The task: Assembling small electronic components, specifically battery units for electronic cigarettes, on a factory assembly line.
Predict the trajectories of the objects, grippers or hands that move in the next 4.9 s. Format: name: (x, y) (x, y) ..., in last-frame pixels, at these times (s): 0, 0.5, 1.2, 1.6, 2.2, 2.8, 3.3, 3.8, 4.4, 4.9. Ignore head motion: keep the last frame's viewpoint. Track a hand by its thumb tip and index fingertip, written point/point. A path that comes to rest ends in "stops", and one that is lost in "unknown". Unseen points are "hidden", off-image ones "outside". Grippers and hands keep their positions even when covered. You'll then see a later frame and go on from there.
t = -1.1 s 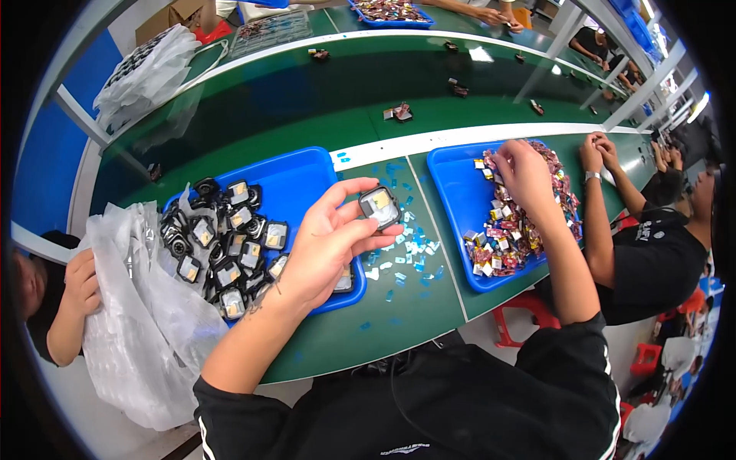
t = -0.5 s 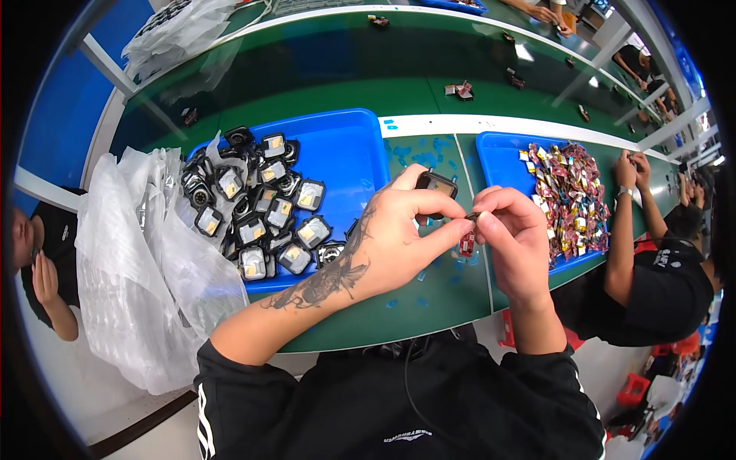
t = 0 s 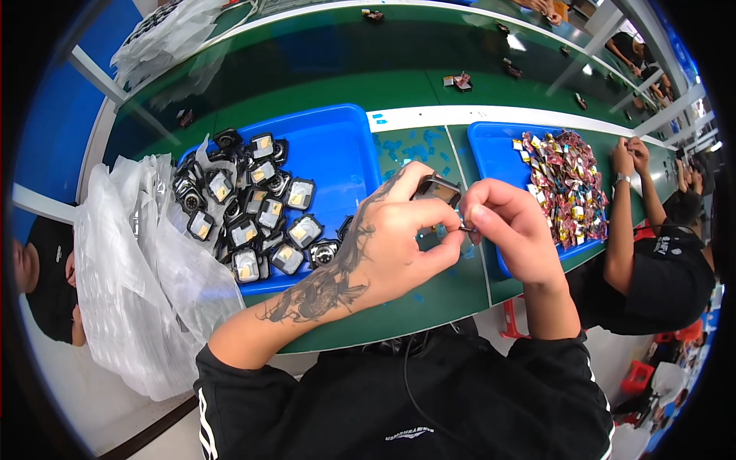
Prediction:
black square plastic housing: (438, 190) (447, 197) (432, 178) (439, 169) (458, 177) (464, 186) (474, 171) (468, 188) (463, 195) (473, 191)
red circuit board with wired battery: (473, 233) (476, 243) (468, 229) (462, 228) (458, 220) (474, 230) (489, 202) (483, 217) (480, 233) (471, 234)
left hand: (453, 235)/(452, 225) (441, 234)/(449, 223) (446, 220)/(444, 211) (427, 194)/(433, 148) (440, 209)/(443, 161) (439, 221)/(445, 174) (436, 201)/(426, 144) (434, 214)/(459, 195) (449, 227)/(457, 206) (447, 227)/(462, 194)
right hand: (470, 214)/(467, 215) (469, 217)/(463, 233) (453, 209)/(453, 187) (462, 201)/(452, 189) (456, 199)/(455, 187) (448, 204)/(463, 198) (455, 201)/(475, 184) (471, 226)/(473, 213) (466, 219)/(487, 191) (458, 217)/(478, 187)

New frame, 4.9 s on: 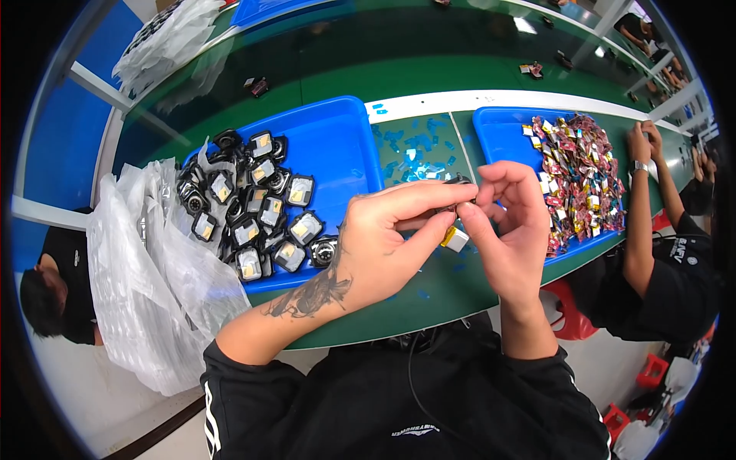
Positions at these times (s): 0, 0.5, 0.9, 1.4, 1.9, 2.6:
black square plastic housing: (458, 184) (421, 70) (442, 59) stops
red circuit board with wired battery: (454, 235) (413, 70) (436, 54) stops
black square plastic housing: hidden hidden (331, 175) (416, 158) (429, 177) (438, 184)
left hand: (447, 220)/(462, 184) (304, 176)/(305, 141) (326, 176)/(333, 152) (412, 157)/(419, 152) (407, 165)/(431, 142) (410, 186)/(429, 145)
right hand: (459, 209)/(481, 176) (429, 79)/(436, 63) (441, 66)/(449, 62) (430, 147)/(424, 142) (450, 199)/(452, 179) (441, 213)/(453, 168)

